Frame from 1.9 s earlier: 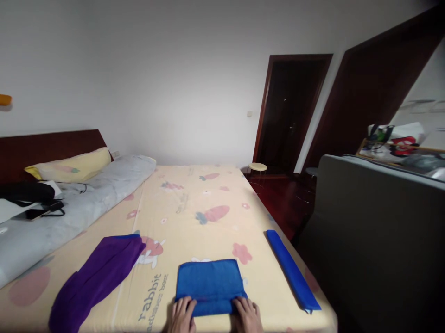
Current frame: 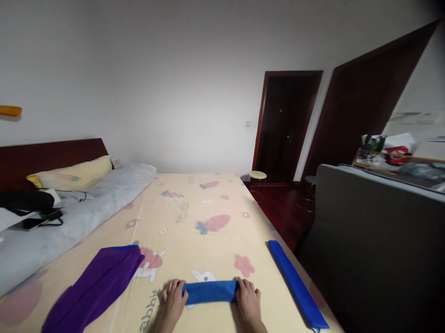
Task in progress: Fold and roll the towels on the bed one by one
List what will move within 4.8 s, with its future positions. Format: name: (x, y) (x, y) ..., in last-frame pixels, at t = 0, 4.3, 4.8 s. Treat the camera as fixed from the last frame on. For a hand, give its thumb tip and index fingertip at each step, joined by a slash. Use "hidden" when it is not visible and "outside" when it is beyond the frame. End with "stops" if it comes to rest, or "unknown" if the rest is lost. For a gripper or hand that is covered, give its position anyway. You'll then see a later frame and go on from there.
light blue towel: (210, 292) hidden (279, 269)
purple towel: (97, 285) (121, 241) (220, 288)
left hand: (180, 292)/(185, 283) (112, 225)/(105, 228) (203, 283)/(206, 283)

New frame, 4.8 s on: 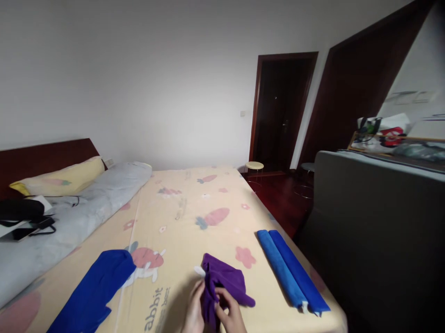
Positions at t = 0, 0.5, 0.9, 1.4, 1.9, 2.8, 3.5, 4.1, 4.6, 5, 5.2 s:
purple towel: (222, 284) (223, 284) (221, 284) (220, 288) (222, 286) (217, 303) (214, 277) (207, 281) (205, 280) (202, 286) (204, 276)
left hand: (205, 281)/(208, 280) (221, 315)/(215, 299) (226, 317)/(218, 298) (229, 323)/(228, 309) (226, 318)/(223, 306) (201, 306)/(202, 309) (159, 264)/(161, 261) (120, 254)/(119, 251) (105, 260)/(105, 262) (98, 261)/(99, 264) (110, 247)/(110, 249)
right hand: (213, 305)/(211, 292) (225, 298)/(225, 300) (231, 289)/(233, 290) (234, 291)/(233, 294) (224, 300)/(221, 307) outside/(231, 320) (261, 257)/(254, 250) (278, 253)/(279, 256) (281, 242)/(285, 246) (292, 243)/(290, 245) (286, 228)/(289, 233)

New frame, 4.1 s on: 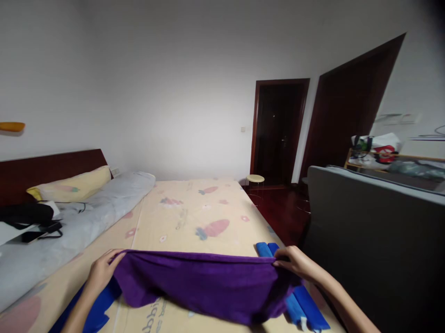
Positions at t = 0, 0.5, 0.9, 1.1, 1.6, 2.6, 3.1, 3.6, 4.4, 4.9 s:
purple towel: (205, 285) (205, 284) (202, 292) (204, 284) (201, 265) (201, 287) (200, 301) stops
left hand: (127, 254)/(126, 253) (113, 259)/(112, 262) (107, 260)/(106, 264) (117, 248)/(116, 251) (135, 225)/(133, 229) (118, 317)/(117, 322) outside (130, 322)/(137, 314) unknown
right hand: (272, 259)/(273, 263) (276, 250)/(281, 255) (287, 251)/(286, 254) (282, 238)/(285, 243) (264, 219)/(267, 221) (287, 310)/(284, 309) outside (271, 328)/(265, 314) outside/(274, 325) outside/(221, 312)

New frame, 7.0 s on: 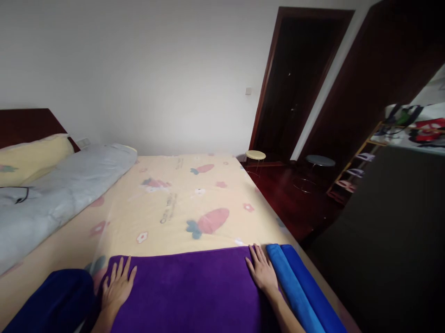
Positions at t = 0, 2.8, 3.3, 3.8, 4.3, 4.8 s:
purple towel: (189, 294) (189, 294) (186, 286) (192, 295) (197, 269) (190, 285)
left hand: (131, 269)/(126, 259) (200, 285)/(199, 264) (193, 256)/(194, 252) (176, 225)/(174, 232) (43, 287)/(72, 261) (30, 285)/(25, 268)

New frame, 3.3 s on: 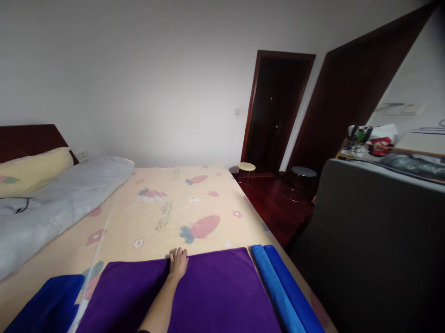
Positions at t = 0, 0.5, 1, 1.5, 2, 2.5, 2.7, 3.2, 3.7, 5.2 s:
purple towel: (179, 294) (182, 319) outside outside (179, 320) outside (175, 328) (169, 287) (182, 234) outside
left hand: (186, 258)/(187, 256) (172, 225)/(170, 232) (98, 243)/(105, 236) (87, 244)/(79, 237) (94, 244)/(97, 233) (102, 250)/(106, 239) (100, 251)/(104, 244) (106, 229)/(102, 239) (132, 205)/(133, 207) outside

